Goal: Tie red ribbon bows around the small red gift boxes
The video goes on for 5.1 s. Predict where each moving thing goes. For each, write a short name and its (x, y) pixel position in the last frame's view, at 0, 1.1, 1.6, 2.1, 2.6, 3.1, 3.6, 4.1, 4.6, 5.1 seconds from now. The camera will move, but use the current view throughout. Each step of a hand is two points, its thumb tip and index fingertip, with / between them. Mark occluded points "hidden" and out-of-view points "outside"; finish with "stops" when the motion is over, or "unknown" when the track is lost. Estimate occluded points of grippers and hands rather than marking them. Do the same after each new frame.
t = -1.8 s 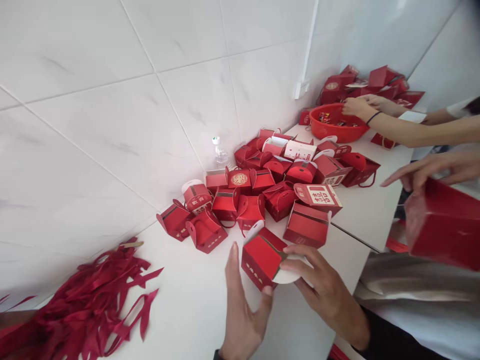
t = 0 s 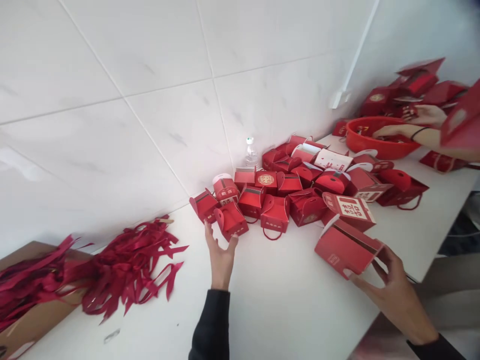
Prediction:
red gift box with rounded flaps and gold characters: (346, 247) (243, 306) (243, 306) (243, 306) (243, 306) (249, 313) (248, 319) (247, 324) stops
small red gift box with cord handle: (232, 220) (231, 237) (237, 250) (235, 245) (238, 244) (238, 244) (238, 244) (240, 248) (232, 234) (232, 234)
left hand: (234, 232)/(208, 221) (213, 233)/(217, 240) (207, 215)/(191, 196) (199, 207)/(180, 196) (216, 326)/(215, 303) (238, 324)/(221, 298) (255, 342)/(232, 302) (241, 352)/(209, 319) (172, 340)/(169, 328) (234, 333)/(220, 308)
right hand: (345, 264)/(371, 239) (255, 242)/(246, 231) (233, 243)/(226, 226) (235, 243)/(233, 227) (268, 278)/(267, 273) (272, 311)/(261, 287) (265, 332)/(254, 292) (246, 271)/(257, 230) (234, 247)/(248, 210) (257, 318)/(250, 270)

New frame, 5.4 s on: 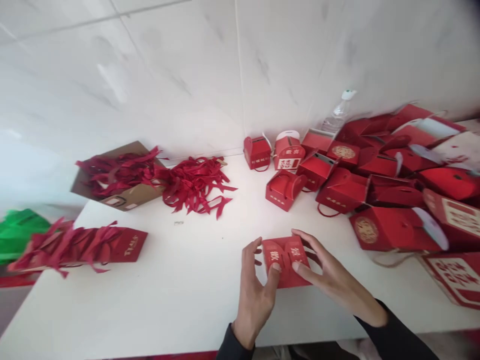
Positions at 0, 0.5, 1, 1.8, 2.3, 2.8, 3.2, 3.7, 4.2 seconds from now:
red satin ribbon: hidden (206, 209) (191, 199) (250, 336) (382, 287) (360, 297) (359, 290) stops
left hand: (271, 262)/(261, 240) (208, 216)/(211, 211) (186, 211)/(186, 210) (269, 331)/(261, 332) (276, 269)/(270, 254) (298, 273)/(282, 254) (280, 267)/(274, 254) (262, 268)/(262, 261) (302, 280)/(288, 261)
right hand: (293, 258)/(291, 232) (294, 259)/(291, 233) (306, 262)/(303, 234) outside/(291, 324) (374, 270)/(366, 281) (338, 265)/(332, 285) (329, 259)/(325, 274) (330, 262)/(339, 283) (331, 265)/(335, 283)

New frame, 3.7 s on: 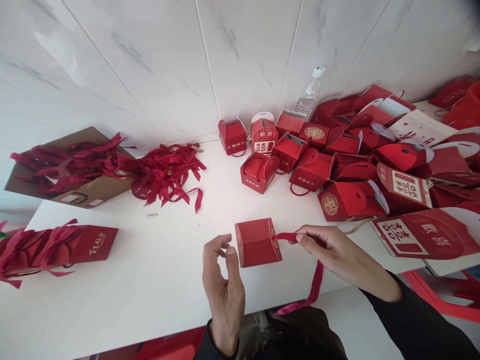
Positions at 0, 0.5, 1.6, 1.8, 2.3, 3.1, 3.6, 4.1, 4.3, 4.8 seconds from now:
red gift box with rounded flaps and gold characters: (258, 242) (258, 241) (257, 240) (258, 240) (256, 239) (252, 244) (251, 245) (260, 244) (274, 245) (274, 245)
red satin ribbon: (318, 260) (317, 261) (316, 260) (316, 260) (305, 245) (249, 243) (236, 245) (285, 248) (282, 243) (228, 248)
left hand: (231, 250)/(232, 243) (270, 256)/(261, 241) (271, 240)/(272, 236) (272, 240)/(273, 235) (266, 241)/(271, 254) (237, 247)/(231, 239) (227, 247)/(232, 254) (231, 248)/(233, 251) (230, 246)/(235, 256) (131, 251)/(135, 256)
right hand: (294, 236)/(303, 254) (295, 239)/(300, 254) (294, 241)/(292, 247) (295, 242)/(292, 248) (284, 239)/(278, 238) (255, 240)/(257, 252) (244, 244)/(244, 242) (285, 255)/(277, 227) (283, 252)/(280, 249) (317, 236)/(309, 230)

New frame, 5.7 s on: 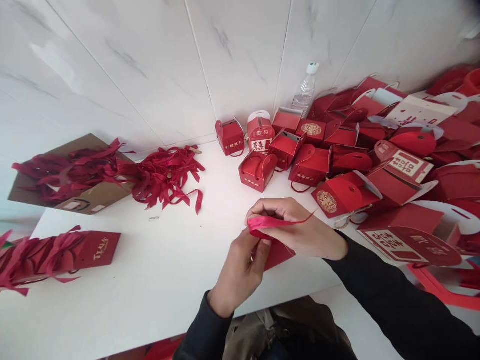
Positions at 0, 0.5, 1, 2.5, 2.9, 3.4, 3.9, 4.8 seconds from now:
red gift box with rounded flaps and gold characters: (276, 252) (276, 252) (276, 252) (276, 252) (276, 252) (276, 252) (283, 247) (286, 246)
red satin ribbon: (264, 223) (272, 204) (266, 209) (267, 225) (272, 236) (265, 234) (277, 237) (271, 238)
left hand: (268, 239)/(271, 249) (264, 226)/(260, 245) (253, 219)/(265, 240) (260, 233)/(267, 217) (248, 253)/(254, 247) (241, 239)/(245, 232) (262, 236)/(268, 254) (277, 238)/(279, 232)
right hand: (252, 222)/(252, 230) (242, 216)/(233, 190) (279, 187)/(277, 198) (278, 205)/(283, 214) (297, 207)/(296, 209) (296, 216)/(296, 240) (300, 213)/(292, 222) (286, 234)/(280, 242)

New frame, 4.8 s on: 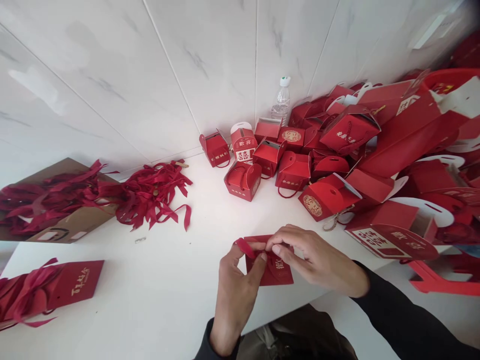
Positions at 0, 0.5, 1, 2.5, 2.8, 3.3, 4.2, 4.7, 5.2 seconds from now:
red gift box with rounded flaps and gold characters: (270, 262) (269, 262) (272, 253) (276, 254) (280, 257) (277, 249) (281, 248) (274, 248) (277, 246)
red satin ribbon: (259, 252) (264, 247) (269, 252) (274, 244) (280, 253) (277, 246) (277, 250) (275, 251) (276, 247)
left hand: (266, 252)/(268, 244) (256, 254)/(257, 252) (238, 253)/(251, 255) (262, 240)/(263, 247) (272, 241)/(280, 252) (272, 237)/(277, 233) (264, 241)/(278, 232) (266, 247)/(274, 238) (264, 247)/(271, 234)
right hand: (272, 247)/(268, 255) (272, 241)/(273, 247) (286, 233)/(289, 234) (282, 232)/(277, 226) (280, 243)/(261, 237) (283, 233)/(271, 225) (275, 225)/(265, 226) (273, 232)/(272, 236) (279, 231)/(281, 236)

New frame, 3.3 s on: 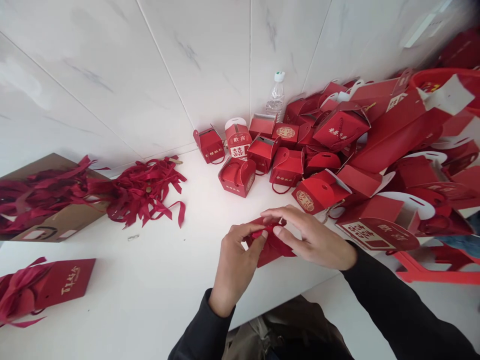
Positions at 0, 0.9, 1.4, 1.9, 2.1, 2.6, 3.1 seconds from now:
left hand: (265, 232)/(270, 228) (257, 236)/(271, 227) (259, 241)/(267, 232) (257, 242)/(264, 228) (253, 247)/(260, 235) (242, 251)/(248, 252) (248, 253)/(246, 233)
right hand: (276, 228)/(265, 220) (268, 220)/(258, 221) (266, 227)/(265, 231) (272, 226)/(274, 230) (277, 225)/(279, 231) (285, 227)/(288, 233) (287, 219)/(280, 217)

